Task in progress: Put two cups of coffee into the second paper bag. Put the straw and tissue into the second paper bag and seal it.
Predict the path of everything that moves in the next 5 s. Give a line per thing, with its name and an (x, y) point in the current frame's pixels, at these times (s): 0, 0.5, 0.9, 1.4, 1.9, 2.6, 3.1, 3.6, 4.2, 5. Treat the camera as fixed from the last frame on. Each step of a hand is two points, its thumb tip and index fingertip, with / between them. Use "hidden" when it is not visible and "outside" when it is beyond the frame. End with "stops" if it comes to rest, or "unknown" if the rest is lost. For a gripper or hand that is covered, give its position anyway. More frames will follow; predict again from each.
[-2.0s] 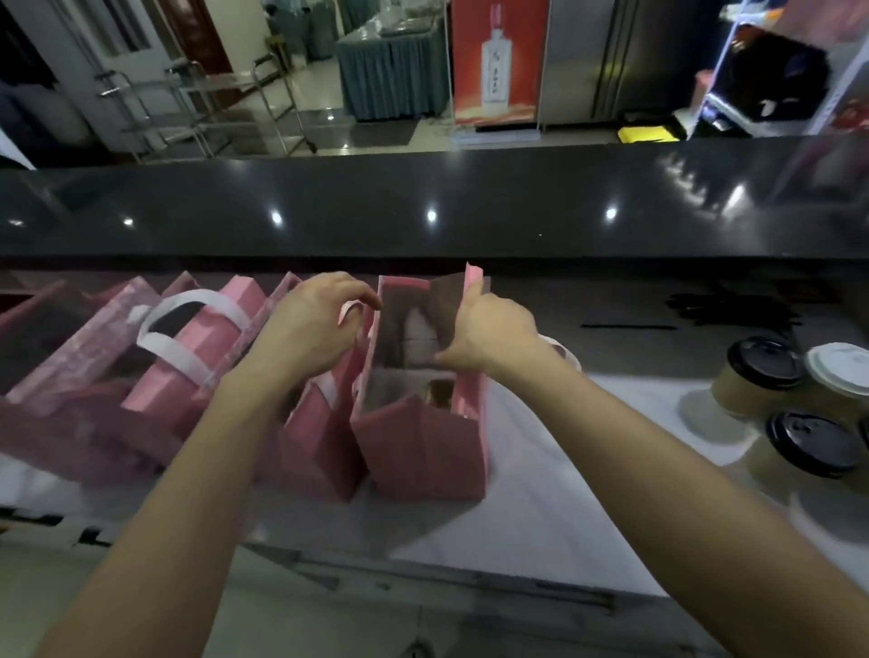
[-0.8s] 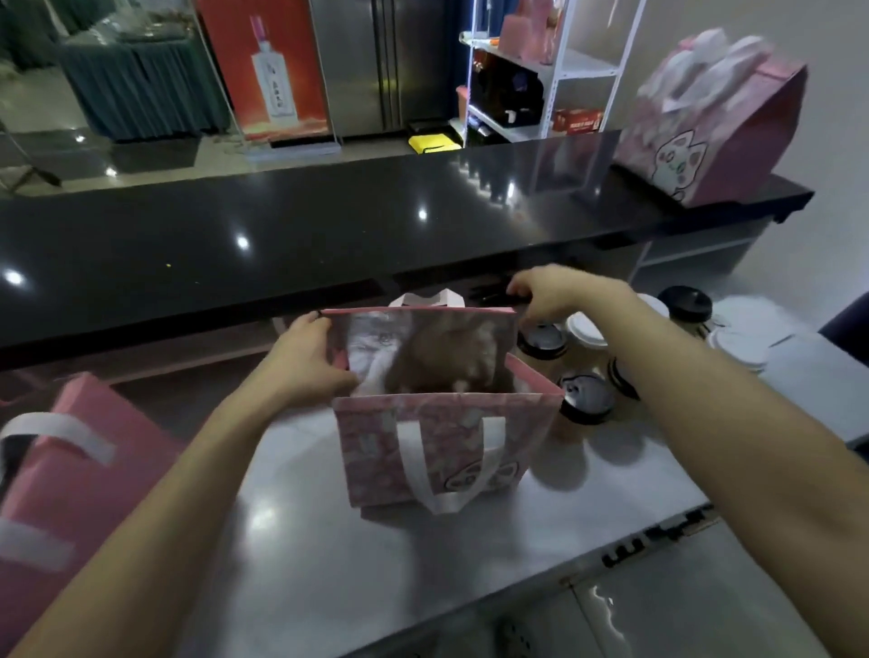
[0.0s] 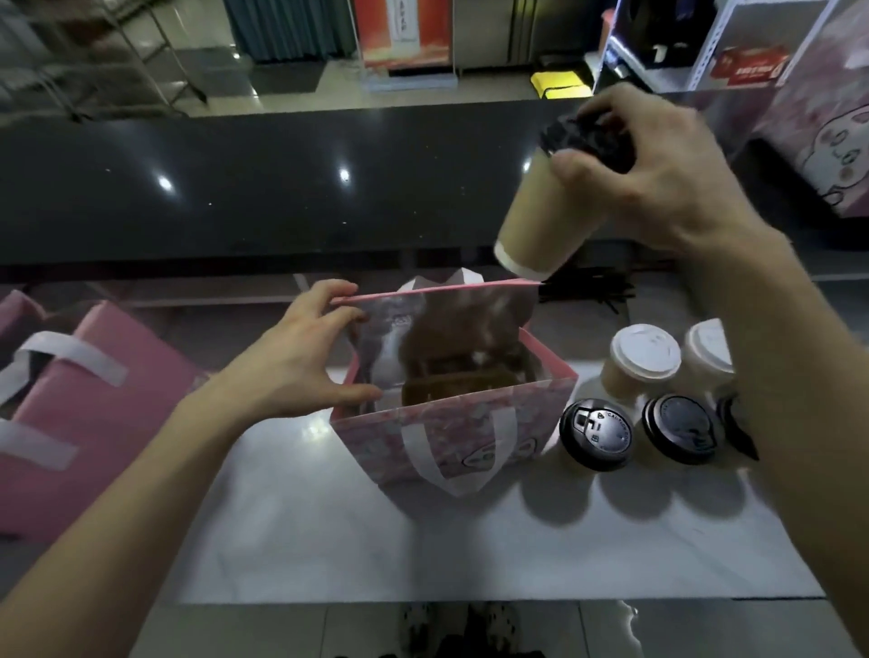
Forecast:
pink insulated bag with white handles: (452, 400) (435, 402) (416, 405) (421, 419) (450, 420) (443, 404) (446, 395) (445, 404) (442, 392) (442, 392)
brown coffee cup with black lid: (559, 197) (424, 379) (401, 397) (405, 390) (405, 390) (405, 390) (405, 390) (405, 390) hidden hidden
brown coffee cup with black lid: (593, 440) (593, 440) (593, 440) (593, 440) (580, 437) (510, 302) (461, 363) (463, 398) hidden hidden
left hand: (387, 396)/(370, 315) (388, 444)/(371, 295) (378, 448)/(367, 301) (375, 369)/(370, 335) (505, 359)/(498, 337) (430, 419)/(425, 291) (435, 437)/(404, 268) (435, 447)/(405, 272) (429, 381)/(430, 288) (770, 345)/(745, 306)
right hand: (553, 154)/(576, 124) (436, 408)/(405, 338) (415, 421)/(391, 366) (437, 330)/(416, 325) (577, 471)/(578, 396) (512, 340)/(491, 239) (472, 379)/(438, 308) (471, 385)/(429, 329) (450, 374)/(437, 317) outside

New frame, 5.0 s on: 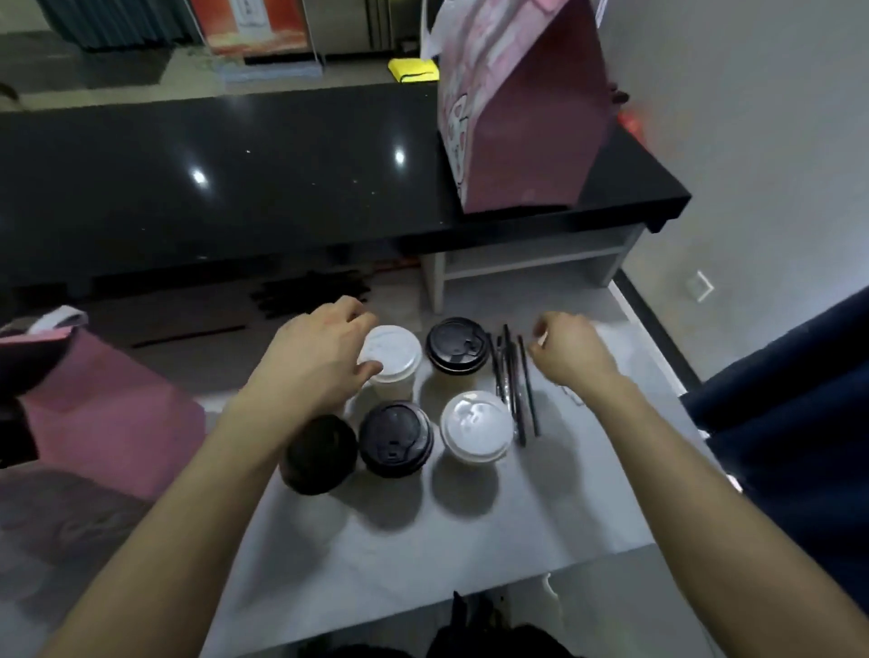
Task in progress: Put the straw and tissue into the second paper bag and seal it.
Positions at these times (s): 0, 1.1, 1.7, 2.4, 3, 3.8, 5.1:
wrapped black straws: (513, 380) (454, 286) (475, 284) (508, 300) (567, 311) (498, 268) (521, 235)
white paper tissues: hidden (593, 350) (593, 350) (593, 350) (588, 347) (549, 323) (560, 296)
left hand: (389, 354)/(377, 314) (440, 316)/(447, 322) (479, 326)/(489, 333) (552, 333)/(552, 352) (600, 357)/(595, 334) (548, 308)/(541, 308) (525, 280)/(534, 281)
right hand: (541, 346)/(545, 348) (498, 381)/(514, 385) (534, 355)/(536, 363) (591, 395)/(591, 392) (627, 339)/(624, 341) (598, 375)/(589, 374) (605, 274)/(604, 302)

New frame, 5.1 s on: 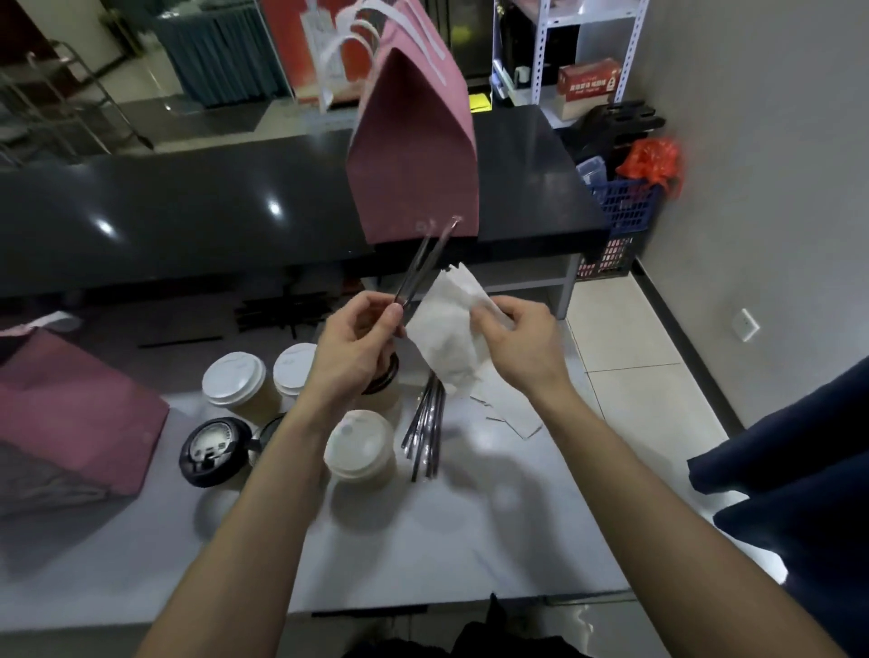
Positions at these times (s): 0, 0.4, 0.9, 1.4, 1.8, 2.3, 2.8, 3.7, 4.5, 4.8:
pink insulated bag with white handles: (71, 421) (71, 421) (71, 421) (122, 433) (98, 434) (88, 433) (94, 426) (81, 427) (64, 434) (54, 440)
wrapped black straws: (424, 265) (250, 280) outside outside hidden hidden hidden hidden hidden hidden
white paper tissues: (452, 326) (236, 278) outside outside outside outside outside hidden hidden hidden
left hand: (394, 308)/(402, 309) (234, 323)/(220, 324) outside outside outside outside outside outside outside outside
right hand: (479, 305)/(484, 334) (228, 295)/(246, 328) outside outside outside outside outside/(91, 328) (55, 389)/(49, 370) (32, 407)/(37, 391) (25, 408)/(43, 399)

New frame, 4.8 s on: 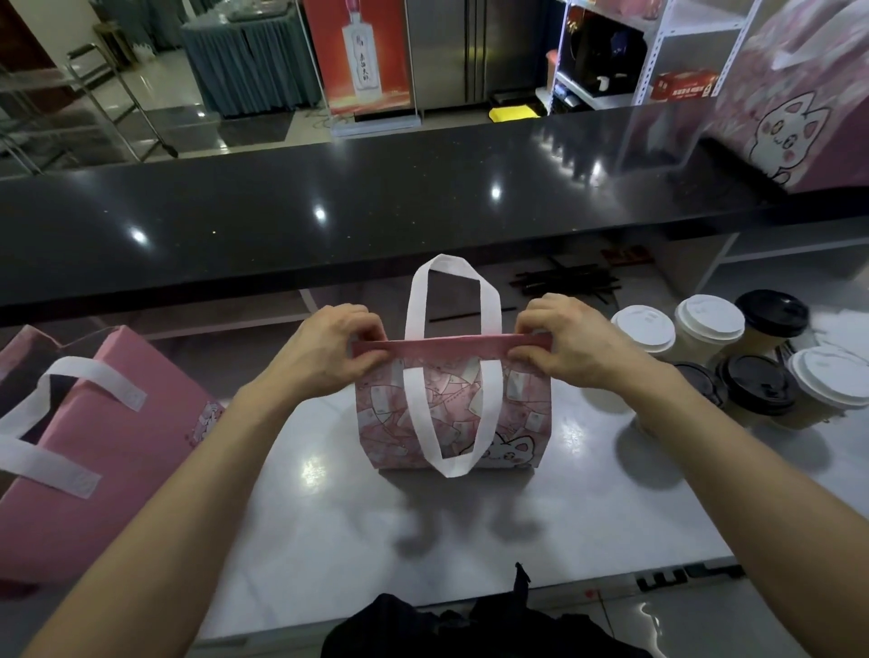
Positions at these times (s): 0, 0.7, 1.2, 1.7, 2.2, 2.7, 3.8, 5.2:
pink insulated bag with white handles: (454, 400) (448, 403) (440, 407) (438, 399) (466, 408) (458, 398) (461, 388) (656, 151)
left hand: (391, 356)/(383, 350) (431, 357)/(424, 347) (376, 359)/(385, 351) (353, 327)/(364, 322) (386, 395)/(376, 389) (395, 444)/(389, 457) (466, 504)/(410, 397) (737, 187)/(681, 106)
right hand: (509, 354)/(523, 345) (460, 356)/(475, 344) (510, 351)/(511, 347) (526, 351)/(538, 353) (508, 466)/(534, 451) (524, 449)/(539, 463) (477, 506)/(526, 400) (759, 244)/(759, 192)

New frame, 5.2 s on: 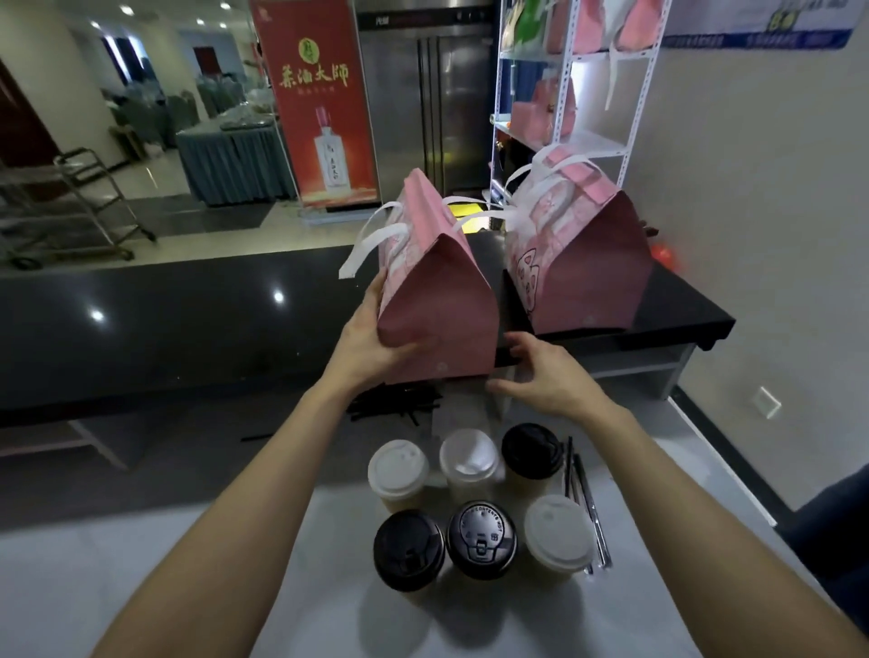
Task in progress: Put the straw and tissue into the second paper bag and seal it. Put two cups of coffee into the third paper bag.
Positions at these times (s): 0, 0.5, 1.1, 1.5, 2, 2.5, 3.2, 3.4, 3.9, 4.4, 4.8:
pink insulated bag with white handles: (432, 288) (466, 267) (480, 263) (459, 257) stops
pink insulated bag with white handles: outside outside outside outside outside outside outside (13, 559) (64, 553) (85, 556) (164, 549)
left hand: (438, 340)/(393, 265) (471, 310)/(425, 247) (487, 312)/(432, 246) (351, 426)/(343, 378) (139, 547)/(149, 494) outside outside outside outside outside outside
right hand: (485, 388)/(505, 332) (508, 426)/(518, 389) (506, 427)/(516, 393) (433, 434)/(442, 388) (222, 538)/(254, 477) outside/(71, 587) outside outside outside outside (52, 588)/(95, 570)

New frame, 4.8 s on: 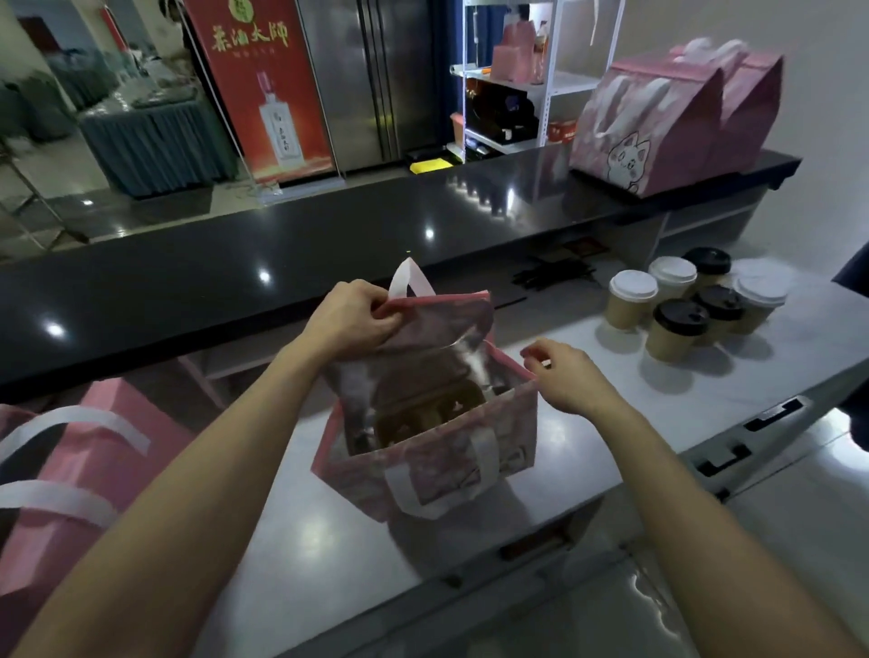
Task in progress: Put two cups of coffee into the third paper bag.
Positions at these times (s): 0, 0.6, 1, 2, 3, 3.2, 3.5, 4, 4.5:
pink insulated bag with white handles: (428, 414) (510, 388) (513, 369) (530, 382) (546, 368) (547, 366) (547, 369) (544, 373) (519, 371)
brown coffee cup with white lid: (629, 298) (629, 298) (622, 288) (622, 227) (540, 323) (529, 333) (532, 343) (535, 330) (547, 322)
left hand: (412, 311)/(391, 331) (543, 275)/(534, 292) (552, 248)/(548, 260) (560, 288)/(530, 289) (593, 325)/(523, 256) (597, 330)/(524, 257) (593, 330)/(519, 253) (587, 311)/(533, 264) (616, 263)/(611, 255)
right hand: (524, 355)/(524, 352) (668, 325)/(655, 314) (635, 300)/(630, 265) (644, 195)/(609, 191) (566, 326)/(527, 292) (558, 336)/(514, 304) (565, 345)/(511, 320) (557, 331)/(525, 308) (671, 297)/(645, 266)

